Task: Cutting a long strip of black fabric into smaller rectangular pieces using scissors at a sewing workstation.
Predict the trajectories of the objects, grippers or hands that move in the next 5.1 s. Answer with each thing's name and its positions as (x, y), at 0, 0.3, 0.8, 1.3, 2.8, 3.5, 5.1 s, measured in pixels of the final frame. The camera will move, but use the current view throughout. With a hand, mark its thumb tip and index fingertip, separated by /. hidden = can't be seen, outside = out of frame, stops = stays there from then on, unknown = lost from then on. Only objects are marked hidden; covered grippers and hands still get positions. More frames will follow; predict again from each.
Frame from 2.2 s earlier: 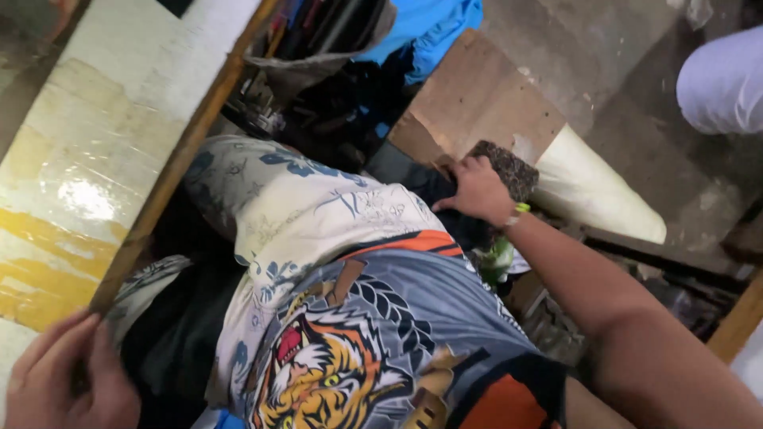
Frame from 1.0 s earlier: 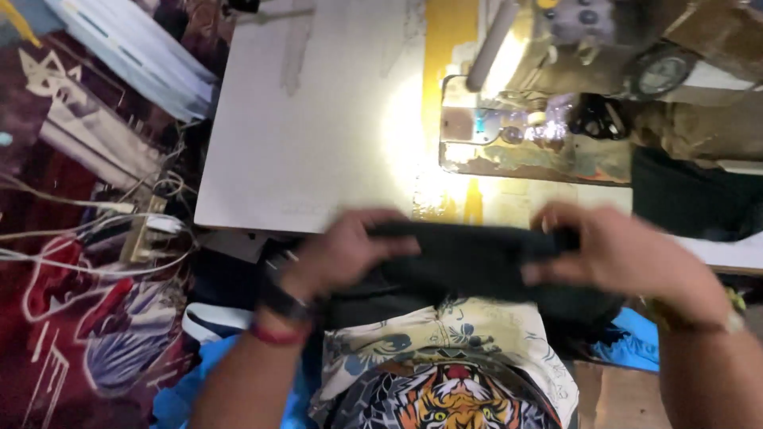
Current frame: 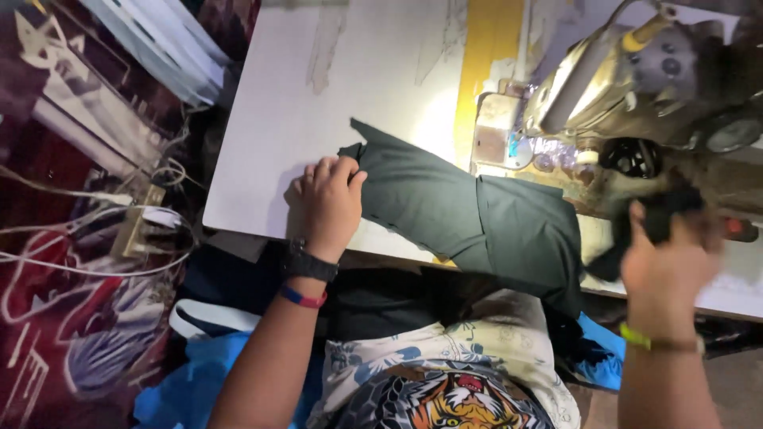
long black fabric strip: (471, 214) (477, 217) (474, 215) (468, 224) (499, 214) (498, 218) (534, 212)
small black fabric piece: (650, 220) (601, 168) (521, 84) stops
left hand: (362, 176)/(353, 181) (368, 181)/(352, 169) (365, 177)/(352, 167) (345, 188)/(341, 169) (359, 169)/(329, 132) (356, 168)/(324, 132) (296, 135)/(294, 118)
right hand: (650, 207)/(690, 207) (585, 133)/(603, 117) (566, 168)/(583, 159) (647, 237)/(654, 241) (697, 252)/(712, 262) (687, 228)/(670, 216) (729, 253)/(732, 250)

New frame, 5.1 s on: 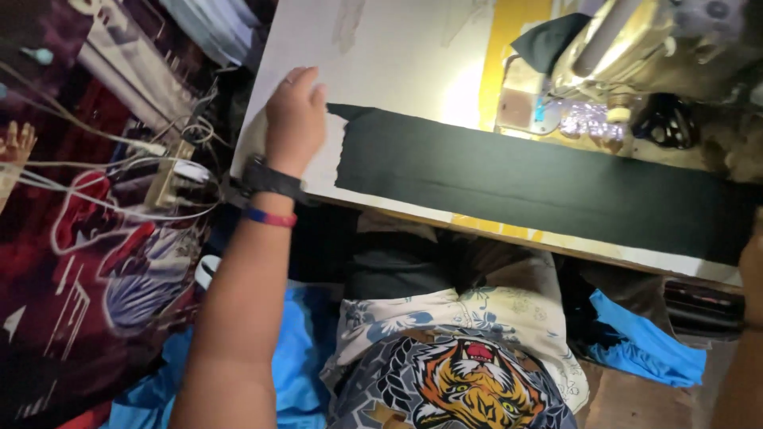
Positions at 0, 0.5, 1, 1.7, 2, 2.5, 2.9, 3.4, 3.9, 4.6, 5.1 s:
long black fabric strip: (554, 185) (563, 188) (566, 187) (548, 184) (545, 179) (549, 181) (550, 180) (543, 173) stops
large black-handled scissors: (665, 122) (665, 122) (665, 122) (665, 122) (665, 122) (665, 122) (665, 122) (665, 122) (681, 107) (683, 211) (567, 262)
left hand: (319, 88)/(317, 71) (358, 120)/(356, 125) (363, 128)/(360, 122) (354, 122)/(347, 114) (357, 110)/(344, 112) (338, 104)/(337, 112) (328, 100)/(321, 113) (320, 123)/(330, 112) (331, 171)/(335, 164) (381, 127)/(387, 86) (377, 142)/(387, 101)
right hand: (759, 235)/outside (618, 233)/(626, 220) (616, 240)/(623, 222) outside (684, 209)/(697, 202) (678, 212)/(698, 206) (678, 211)/(696, 204) (669, 174)/(666, 180) (671, 121)/(684, 102) (682, 250)/(675, 230) (555, 347)/(567, 365)

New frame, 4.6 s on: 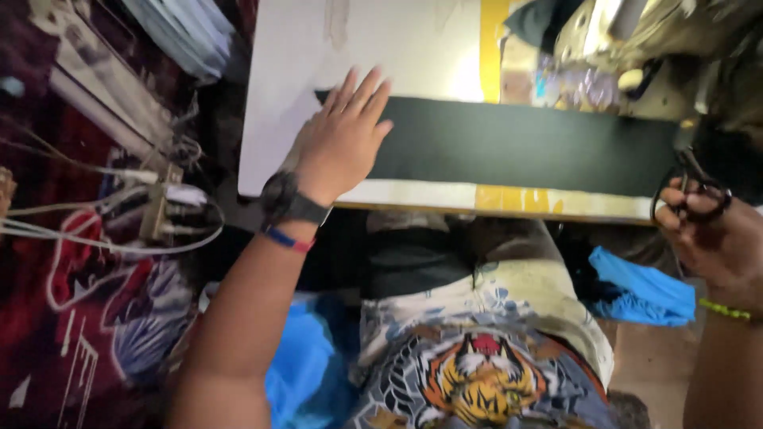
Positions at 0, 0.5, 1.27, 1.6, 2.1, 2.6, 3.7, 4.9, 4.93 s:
long black fabric strip: (548, 147) (548, 147) (518, 144) (517, 145) (520, 146) (518, 145) (523, 147) (531, 152) (531, 152)
large black-handled scissors: (689, 167) (588, 232) (354, 254) (353, 243) (348, 240) (345, 239) (344, 212) (343, 186) (343, 186)
left hand: (388, 126)/(389, 83) (385, 142)/(390, 98) (322, 169)/(326, 163) (334, 172)/(334, 168) (335, 174)/(335, 170) (333, 172)/(333, 172) (330, 172)/(330, 176) (328, 179)/(330, 179) (328, 179)/(330, 178)
right hand: (692, 204)/(682, 186) (589, 315)/(603, 330) (346, 304)/(352, 312) (339, 290)/(337, 298) (327, 289)/(333, 297) (325, 291)/(329, 298) (321, 256)/(329, 264) (323, 226)/(331, 235) (323, 226)/(331, 234)

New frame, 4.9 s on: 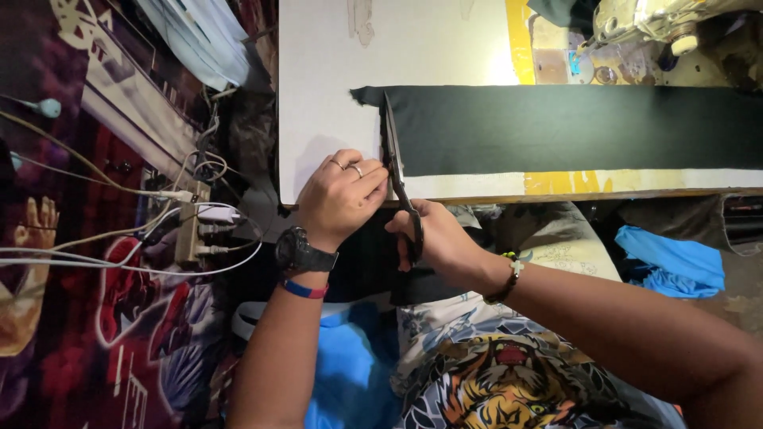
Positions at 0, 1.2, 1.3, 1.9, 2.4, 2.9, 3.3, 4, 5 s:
long black fabric strip: (578, 129) (620, 119) stops
large black-handled scissors: (398, 181) (561, 192) (604, 205) (677, 175) (730, 154) (671, 34) outside outside outside
thin ragged black fabric scrap: (378, 117) (371, 143) (505, 219) hidden hidden hidden hidden hidden hidden
left hand: (383, 175)/(384, 175) (382, 159)/(383, 173) (486, 219)/(495, 214) outside outside (369, 76)/(368, 72) outside unknown
right hand: (385, 225)/(392, 233) (569, 253)/(577, 257) (603, 255)/(610, 260) unknown

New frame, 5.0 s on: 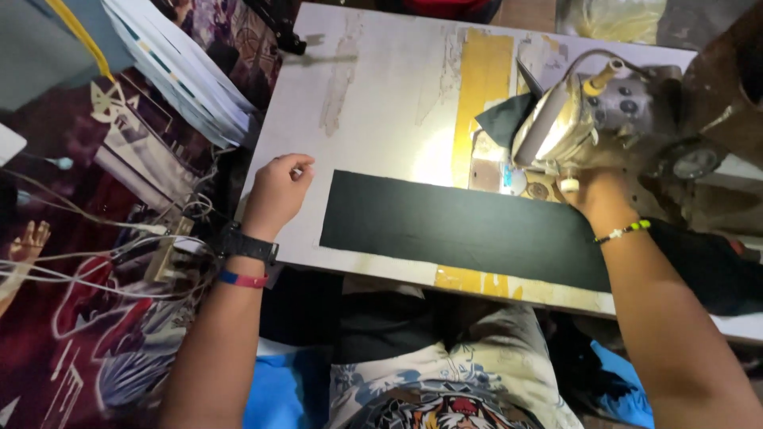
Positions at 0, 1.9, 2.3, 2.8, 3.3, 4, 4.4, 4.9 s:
large black-handled scissors: (533, 86) hidden hidden hidden hidden (709, 362) outside (686, 395)
left hand: (309, 170)/(312, 161) (333, 204)/(335, 187) (333, 206)/(335, 185) (324, 203)/(325, 184) (315, 188)/(301, 174) (372, 201)/(366, 183) (605, 277)/(624, 288) (620, 267)/(621, 243)
right hand: (561, 181)/(586, 188) (717, 279)/(728, 270) (712, 276)/(726, 265) (666, 235)/(668, 231) (579, 161)/(583, 159) outside outside outside

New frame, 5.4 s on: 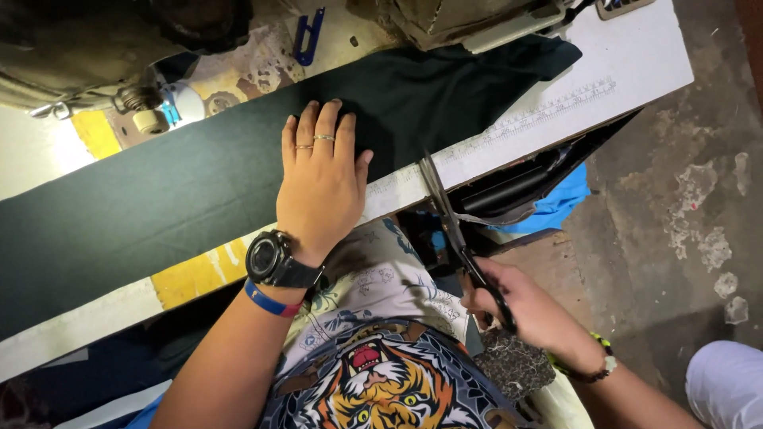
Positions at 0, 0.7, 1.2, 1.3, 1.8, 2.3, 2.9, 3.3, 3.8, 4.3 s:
long black fabric strip: (221, 179) (221, 179) (221, 179) (221, 179) (221, 179) (221, 179) (221, 179) (221, 179) (221, 179) (129, 222)
large black-handled scissors: (455, 238) (449, 222) (441, 202) (440, 200) (433, 179) (425, 161) (419, 147) (423, 157) (413, 141) (422, 134)
left hand: (364, 151)/(351, 119) (365, 151)/(351, 117) (365, 151)/(349, 115) (366, 152)/(349, 116) (366, 151)/(349, 116) (369, 153)/(349, 117) (369, 154)/(349, 116) (367, 153)/(347, 118) (367, 155)/(348, 120) (333, 207)/(295, 156)
right hand: (466, 292)/(457, 264) (463, 283)/(454, 288) (447, 254)/(453, 233) (447, 262)/(460, 271) (438, 242)/(442, 251) (431, 224)/(441, 235) (425, 212)/(437, 225) (428, 226)/(440, 235) (417, 204)/(430, 218) (442, 213)/(461, 223)

